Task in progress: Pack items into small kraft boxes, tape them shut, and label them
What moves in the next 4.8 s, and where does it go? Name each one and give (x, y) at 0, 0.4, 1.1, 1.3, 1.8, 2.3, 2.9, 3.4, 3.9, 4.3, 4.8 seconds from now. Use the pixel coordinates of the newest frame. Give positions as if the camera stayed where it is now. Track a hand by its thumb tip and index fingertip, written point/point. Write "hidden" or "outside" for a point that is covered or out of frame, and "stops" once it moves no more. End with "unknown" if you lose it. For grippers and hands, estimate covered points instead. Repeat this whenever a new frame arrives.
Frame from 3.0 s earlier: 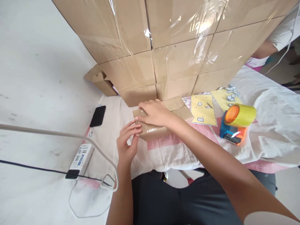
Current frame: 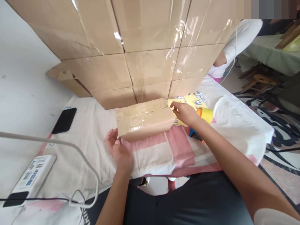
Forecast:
small taped kraft box: (144, 120) (142, 120) (137, 126) (138, 126) (136, 126) (137, 126) (136, 125) (136, 121) (133, 122) (143, 117) (250, 122)
small blue-edged white label: hidden (173, 117) (172, 120) (172, 121) (171, 123) (172, 127) (166, 128) (163, 125) (162, 129) (183, 127) hidden
left hand: (119, 139)/(113, 130) (127, 129)/(121, 123) (122, 130)/(120, 124) (123, 130)/(123, 125) (123, 130)/(116, 125) (127, 129)/(120, 128) (121, 131)/(123, 125) (121, 130)/(118, 125) (111, 130)/(112, 123) (114, 128)/(110, 119) (261, 101)/(251, 92)
right hand: (176, 110)/(171, 108) (176, 115)/(171, 115) (177, 124)/(175, 126) (176, 127)/(173, 129) (174, 125)/(173, 126) (174, 129)/(173, 131) (170, 130)/(164, 130) (167, 137)/(163, 122) (167, 137)/(160, 128) (184, 159)/(187, 133) (260, 152)/(269, 140)

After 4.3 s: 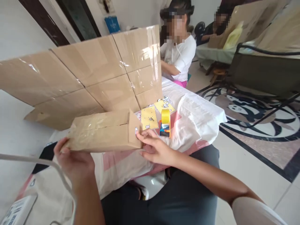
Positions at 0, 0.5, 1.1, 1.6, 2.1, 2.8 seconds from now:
small taped kraft box: (104, 132) (199, 112) (185, 96) (171, 87) (169, 83) (126, 98)
left hand: (73, 147)/(70, 141) (190, 96)/(187, 91) (130, 130)/(131, 126) (129, 130)/(132, 128) (131, 129)/(133, 128) (101, 125)/(104, 126)
right hand: (139, 156)/(133, 135) (207, 133)/(212, 121) (182, 116)/(195, 104) (171, 95)/(186, 83) (168, 84)/(178, 76) (83, 126)/(87, 129)

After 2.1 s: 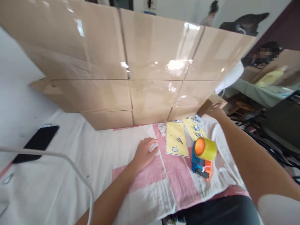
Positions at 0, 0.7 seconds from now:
small taped kraft box: (212, 104) (188, 117)
left hand: (156, 147)/(159, 145) (123, 129)/(126, 131)
right hand: (208, 104)/(221, 100) (103, 125)/(105, 129)

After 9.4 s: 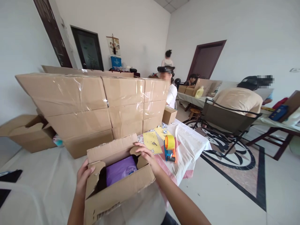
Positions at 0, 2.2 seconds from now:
left hand: (96, 165)/(95, 159) (85, 169)/(91, 168)
right hand: (142, 152)/(136, 154) (142, 159)/(141, 154)

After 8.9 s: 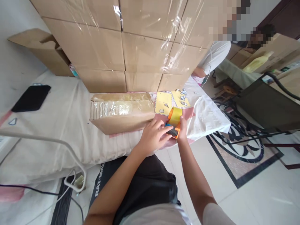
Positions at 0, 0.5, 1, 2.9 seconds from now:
left hand: (170, 136)/(172, 128) (167, 127)/(169, 122) (167, 137)/(171, 137) (167, 139)/(167, 137)

